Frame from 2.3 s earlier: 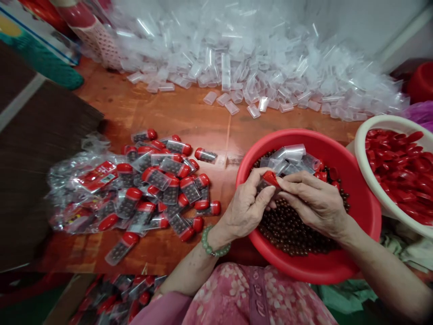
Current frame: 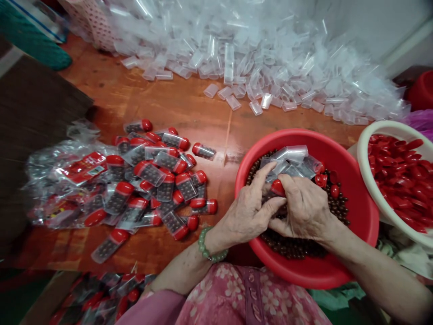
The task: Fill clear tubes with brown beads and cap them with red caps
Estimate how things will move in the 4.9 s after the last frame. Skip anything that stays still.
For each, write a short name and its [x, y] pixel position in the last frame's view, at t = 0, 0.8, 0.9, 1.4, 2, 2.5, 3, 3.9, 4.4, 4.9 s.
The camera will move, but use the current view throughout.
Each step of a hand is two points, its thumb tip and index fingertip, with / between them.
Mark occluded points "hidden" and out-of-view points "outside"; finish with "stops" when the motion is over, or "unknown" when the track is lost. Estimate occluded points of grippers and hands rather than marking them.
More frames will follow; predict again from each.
clear tube of brown beads: [273, 196] [184, 183] [181, 183] [134, 176] stops
red cap: [278, 187] [182, 173] [178, 172] [125, 164] stops
clear tube of brown beads: hidden [272, 183] [272, 183] [280, 192] hidden hidden [273, 206] [289, 200] [284, 197] [279, 183]
left hand: [283, 198]/[278, 163] [164, 165]/[131, 135] [166, 165]/[136, 134] [263, 198]/[264, 177] [249, 230]/[253, 212] [245, 219]/[252, 212] [252, 217]/[259, 203] [286, 215]/[289, 177] [289, 206]/[298, 185] [287, 191]/[288, 180]
right hand: [266, 207]/[272, 174] [267, 165]/[270, 156] [266, 165]/[270, 156] [275, 176]/[277, 170] [299, 213]/[287, 211] [281, 210]/[279, 208] [271, 220]/[261, 201] [290, 215]/[275, 197] [290, 206]/[279, 188] [296, 197]/[292, 195]

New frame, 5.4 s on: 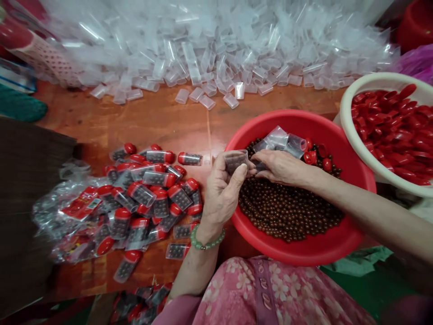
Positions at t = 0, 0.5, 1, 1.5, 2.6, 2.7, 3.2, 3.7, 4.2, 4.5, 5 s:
clear tube of brown beads: [236, 162] [237, 164] [240, 167] [243, 171] [268, 189] [265, 186] [269, 183] [258, 176] [255, 176] stops
red cap: hidden hidden hidden hidden [303, 176] [297, 172] [280, 167] [280, 153] [257, 163] stops
left hand: [247, 165]/[245, 159] [250, 167]/[250, 160] [255, 169]/[254, 163] [260, 171]/[258, 167] [282, 196]/[281, 192] [280, 195]/[280, 191] [279, 193]/[280, 188] [272, 181]/[275, 173] [271, 179]/[274, 176] [265, 178]/[269, 178] [266, 178]/[267, 180]
right hand: [257, 174]/[253, 167] [268, 168]/[262, 149] unknown

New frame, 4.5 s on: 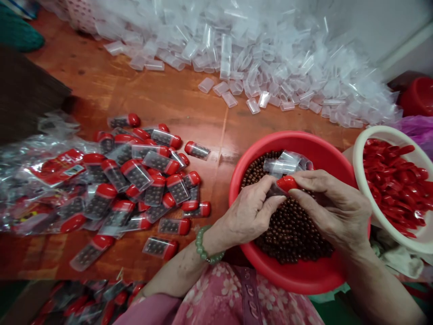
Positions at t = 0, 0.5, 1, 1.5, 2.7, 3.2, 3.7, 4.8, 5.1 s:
clear tube of brown beads: [277, 190] [278, 192] [281, 194] [278, 188] [286, 212] [166, 200] [71, 203] stops
red cap: [287, 183] [285, 183] [285, 182] [281, 176] [288, 195] [161, 187] [67, 188] stops
left hand: [285, 196]/[286, 196] [286, 197]/[285, 198] [288, 196]/[284, 203] [292, 192]/[289, 194] [284, 179]/[297, 205] [144, 198]/[183, 202] unknown
right hand: [291, 194]/[292, 186] [274, 210]/[285, 177] [269, 202]/[282, 172] [267, 202]/[275, 166] [279, 219]/[296, 190] [279, 210]/[279, 188] [312, 186]/[309, 180] [307, 213]/[299, 217] [281, 226]/[270, 222]

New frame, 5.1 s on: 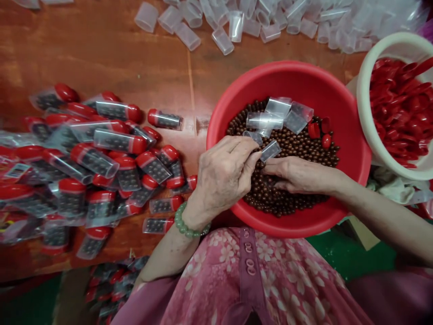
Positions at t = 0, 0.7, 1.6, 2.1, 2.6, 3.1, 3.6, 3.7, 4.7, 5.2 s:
clear tube of brown beads: hidden [277, 174] [276, 155] [281, 155] [278, 158] [280, 160] [284, 151] [283, 151] [277, 147] [269, 144]
red cap: hidden hidden hidden hidden hidden hidden hidden hidden [313, 129] [301, 142]
left hand: [260, 154]/[261, 150] [272, 185]/[294, 152] [288, 164]/[287, 149] [291, 174]/[294, 148] [297, 176]/[295, 163] [289, 176]/[296, 164] [291, 168]/[295, 155] [294, 168]/[294, 155] [292, 168]/[285, 144] [297, 161]/[284, 144]
right hand: [275, 185]/[263, 183] [277, 191]/[262, 174] [306, 152]/[292, 141] [297, 157]/[277, 142] [289, 167]/[283, 155] [289, 171]/[297, 156] [311, 166]/[305, 131] [322, 152]/[317, 127] [327, 137]/[325, 138] [310, 160]/[298, 145]

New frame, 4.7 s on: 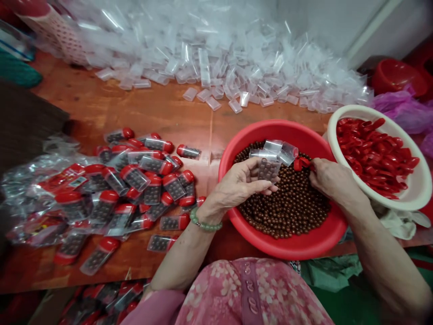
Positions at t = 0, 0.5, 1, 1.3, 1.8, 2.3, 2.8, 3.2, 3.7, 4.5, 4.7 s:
clear tube of brown beads: [268, 171] [262, 168] [258, 168] [261, 169] [261, 167] [263, 168] [260, 173] [260, 172] [260, 173] stops
red cap: [302, 162] [287, 169] [273, 181] [276, 183] [285, 171] [283, 180] [279, 168] [278, 178] [277, 171] [274, 175] [272, 172]
left hand: [278, 185]/[274, 170] [278, 178]/[273, 169] [277, 174]/[275, 166] [275, 177]/[273, 169] [277, 183]/[272, 163] [277, 187]/[272, 165] [276, 183]/[272, 171] [275, 181]/[275, 165] [273, 182]/[274, 166] stops
right hand: [314, 169]/[314, 169] [293, 181]/[286, 171] [274, 191]/[273, 194] [276, 190]/[272, 181] [296, 182]/[293, 176] [295, 190]/[292, 183] [288, 180]/[286, 171] [281, 185]/[278, 175] [290, 175]/[287, 169] [274, 179]/[263, 159] [273, 182]/[267, 154]

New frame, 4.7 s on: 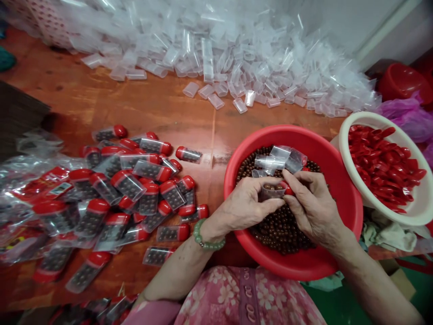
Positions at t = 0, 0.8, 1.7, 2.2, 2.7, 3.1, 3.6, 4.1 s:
clear tube of brown beads: [271, 190] [278, 195] [268, 195] [256, 194] [264, 186] [270, 181] [311, 203] [349, 253]
red cap: [287, 188] [304, 187] [269, 187] [256, 183] [267, 174] [274, 167] [321, 185] [367, 239]
left hand: [289, 202]/[295, 189] [290, 204]/[294, 203] [297, 207]/[283, 209] [300, 202]/[283, 211] [278, 168]/[279, 164] [260, 156]/[274, 159] [292, 193]/[303, 192] [315, 208]/[314, 201]
right hand: [285, 197]/[285, 169] [292, 193]/[293, 176] [281, 195]/[276, 178] [261, 200]/[272, 163] unknown

